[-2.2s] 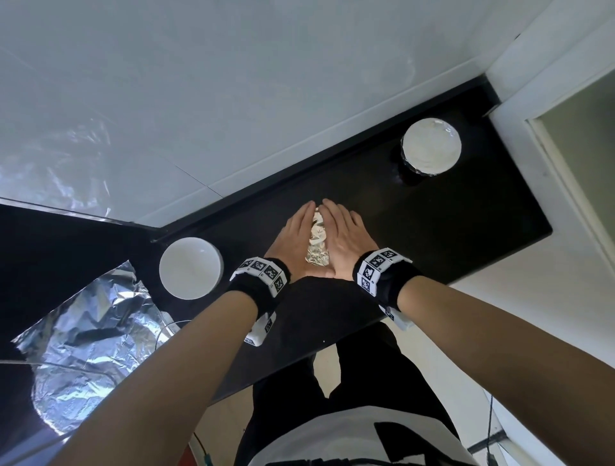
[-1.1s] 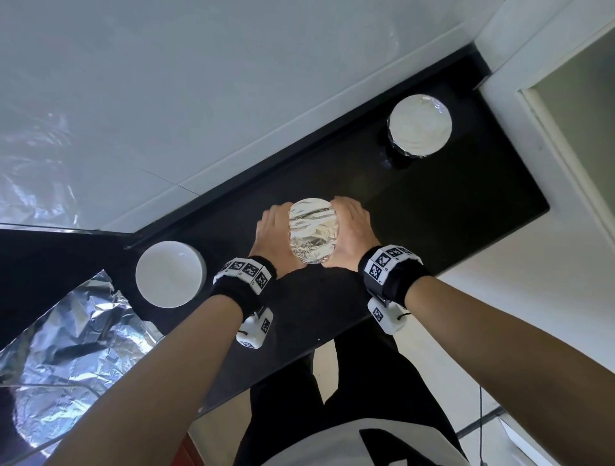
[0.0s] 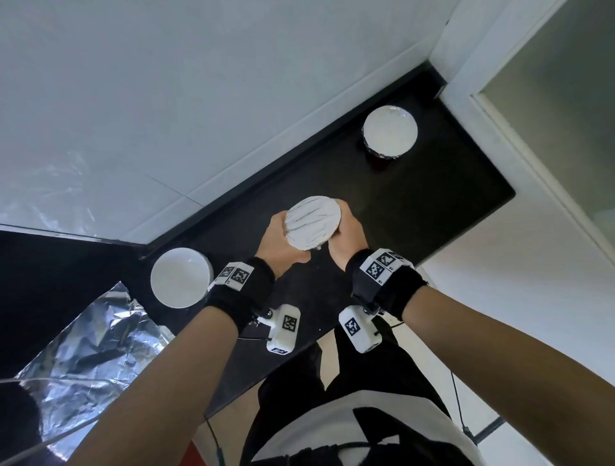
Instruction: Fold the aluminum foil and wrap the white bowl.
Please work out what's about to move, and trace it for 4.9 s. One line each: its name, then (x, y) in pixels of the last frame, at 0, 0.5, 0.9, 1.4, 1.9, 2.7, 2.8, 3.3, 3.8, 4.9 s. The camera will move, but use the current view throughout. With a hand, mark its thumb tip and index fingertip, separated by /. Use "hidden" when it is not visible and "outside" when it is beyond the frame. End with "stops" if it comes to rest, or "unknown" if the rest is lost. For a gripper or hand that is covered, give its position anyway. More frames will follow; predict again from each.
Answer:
foil-covered white bowl: (312, 223) (311, 231) (316, 226) (319, 228) (320, 235) (330, 261) (326, 258) (319, 245) (306, 225) (279, 228)
left hand: (310, 253)/(297, 215) (306, 266)/(315, 239) (307, 260)/(326, 239) (290, 194)/(313, 187) (323, 219)/(332, 197) (348, 284)/(359, 230) (343, 270)/(351, 227) (334, 249)/(334, 193) (314, 234)/(303, 179) (300, 251)/(291, 188)
right hand: (326, 224)/(326, 204) (321, 178)/(308, 177) (316, 185)/(322, 197) (323, 193)/(317, 204) (328, 195)/(302, 215) (329, 230)/(294, 238) (329, 222)/(296, 237) (332, 198)/(291, 210) (312, 194)/(291, 198) (280, 182)/(262, 186)

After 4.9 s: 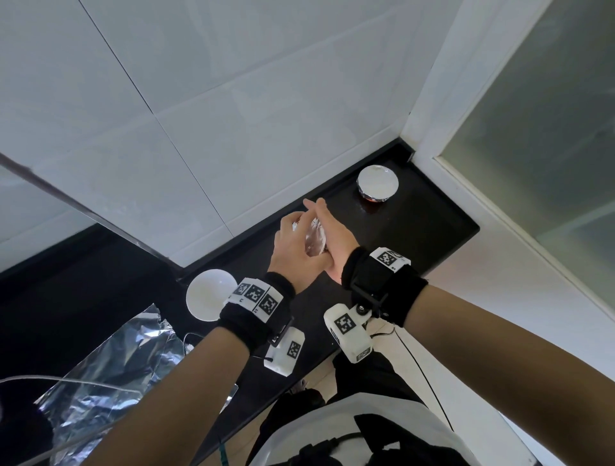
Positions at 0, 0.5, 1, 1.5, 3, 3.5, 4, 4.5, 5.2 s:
foil-covered white bowl: (313, 236) (314, 242) (312, 247) (310, 252) (321, 251) (312, 262) (318, 254) (324, 251) (306, 245)
left hand: (330, 256)/(326, 205) (324, 260)/(323, 202) (316, 219)/(328, 233) (309, 225)/(325, 212) (312, 231)/(325, 214) (317, 235)/(329, 237) (311, 232)/(319, 217) (327, 244)/(328, 222) (322, 274)/(293, 213)
right hand: (319, 198)/(299, 203) (323, 218)/(305, 219) (320, 210)/(306, 221) (320, 218)/(304, 230) (335, 223)/(300, 238) (316, 226)/(304, 239) (329, 219)/(296, 236) (337, 217)/(294, 237) (326, 216)/(314, 219)

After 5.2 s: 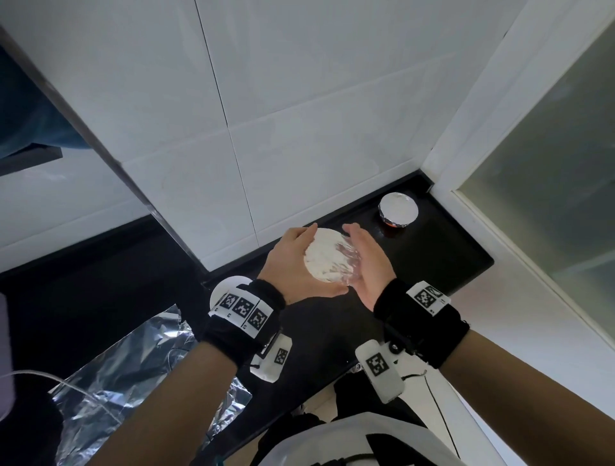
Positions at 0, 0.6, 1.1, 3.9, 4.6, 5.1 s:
foil-covered white bowl: (330, 256) (327, 254) (326, 274) (381, 251) (394, 226) (405, 220)
left hand: (346, 286)/(318, 222) (318, 220)/(330, 211) (329, 233)/(337, 244) (374, 219)/(393, 224) (380, 203)/(402, 214) (371, 210)/(381, 223)
right hand: (351, 227)/(338, 229) (331, 224)/(326, 211) (307, 275)/(316, 233) (389, 214)/(381, 195) (410, 215)/(385, 229) (422, 207)/(406, 215)

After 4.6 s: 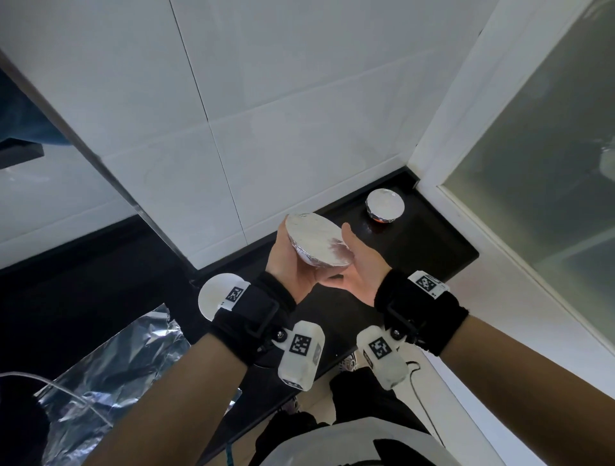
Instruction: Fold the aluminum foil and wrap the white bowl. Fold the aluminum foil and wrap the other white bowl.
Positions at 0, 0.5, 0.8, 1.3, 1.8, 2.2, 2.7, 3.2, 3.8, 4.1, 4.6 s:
foil-covered white bowl: (318, 240) (343, 225) (334, 220) (273, 277) (143, 373) (113, 401) (124, 391) (234, 295) stops
plain white bowl: (219, 295) (219, 295) (219, 295) (219, 295) (219, 295) (219, 295) (219, 295) (219, 295) (219, 295) (219, 295) (209, 313)
left hand: (295, 215)/(329, 223) (304, 212)/(318, 227) (307, 223)/(313, 226) (242, 283)/(244, 278) (123, 393)/(121, 369) (106, 421)/(105, 393) (112, 424)/(110, 391) (94, 417)/(98, 415) outside/(53, 464) (102, 460)/(108, 439) outside/(104, 443)
right hand: (341, 224)/(318, 238) (367, 203)/(351, 213) (358, 201)/(339, 210) (299, 272)/(287, 272) (178, 379)/(174, 355) (156, 396)/(147, 380) (168, 393)/(168, 368) (174, 393)/(168, 405) (103, 437)/(109, 434) (139, 410)/(133, 366) (170, 383)/(183, 375)

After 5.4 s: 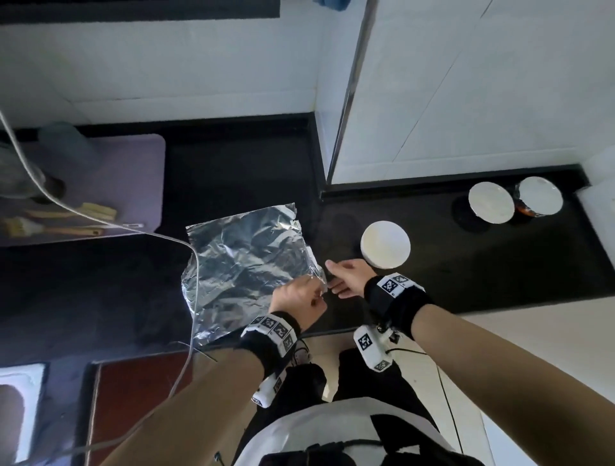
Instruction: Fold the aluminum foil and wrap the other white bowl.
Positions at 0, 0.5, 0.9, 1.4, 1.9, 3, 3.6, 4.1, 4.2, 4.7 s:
aluminum foil sheet: (252, 271) (439, 341) (504, 393) outside outside outside outside outside outside outside
left hand: (321, 294)/(322, 285) (371, 309)/(377, 296) (325, 270)/(302, 249) (334, 292)/(318, 265) (325, 291)/(319, 288) (327, 229)/(325, 244) (333, 232)/(331, 243) (347, 210)/(340, 227) (346, 210)/(342, 225) (357, 212)/(358, 214)
right hand: (324, 261)/(328, 277) (381, 285)/(386, 289) (444, 326)/(444, 328) (458, 325)/(473, 338) (472, 311)/(482, 324) (487, 286)/(498, 318) (473, 301)/(471, 309) (473, 295)/(475, 311) (475, 296)/(474, 315) (510, 301)/(499, 304)

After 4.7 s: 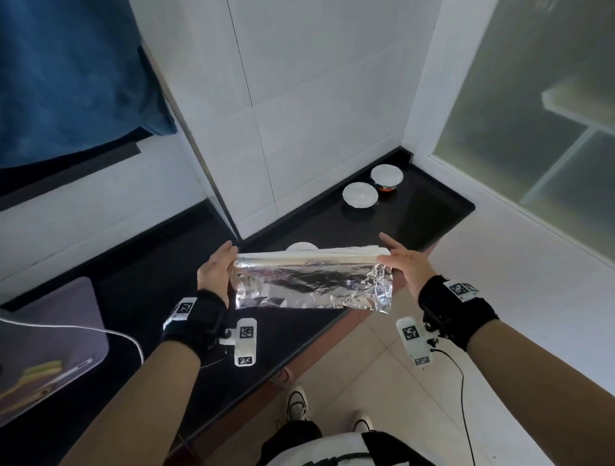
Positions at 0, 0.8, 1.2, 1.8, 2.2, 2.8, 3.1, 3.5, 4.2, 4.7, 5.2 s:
aluminum foil sheet: (313, 279) (309, 276) (304, 280) (297, 244) (273, 241) (292, 266) (293, 274) (284, 280) (296, 270) (310, 271) (308, 270)
left hand: (236, 249)/(239, 250) (246, 249)/(247, 265) (247, 254)/(246, 259) (263, 252)/(265, 259) (258, 243)/(250, 249) (272, 249)/(263, 248) (277, 262)/(271, 260) (267, 261)/(262, 264) (273, 246)/(274, 251) (292, 267)/(286, 253) (288, 264)/(282, 259)
right hand: (378, 257)/(376, 263) (368, 260)/(365, 265) (360, 262)/(356, 269) (334, 267)/(334, 274) (337, 263)/(343, 270) (302, 257)/(307, 257) (299, 265)/(302, 261) (292, 270)/(298, 268) (314, 260)/(316, 263) (331, 254)/(332, 257) (326, 260)/(323, 261)

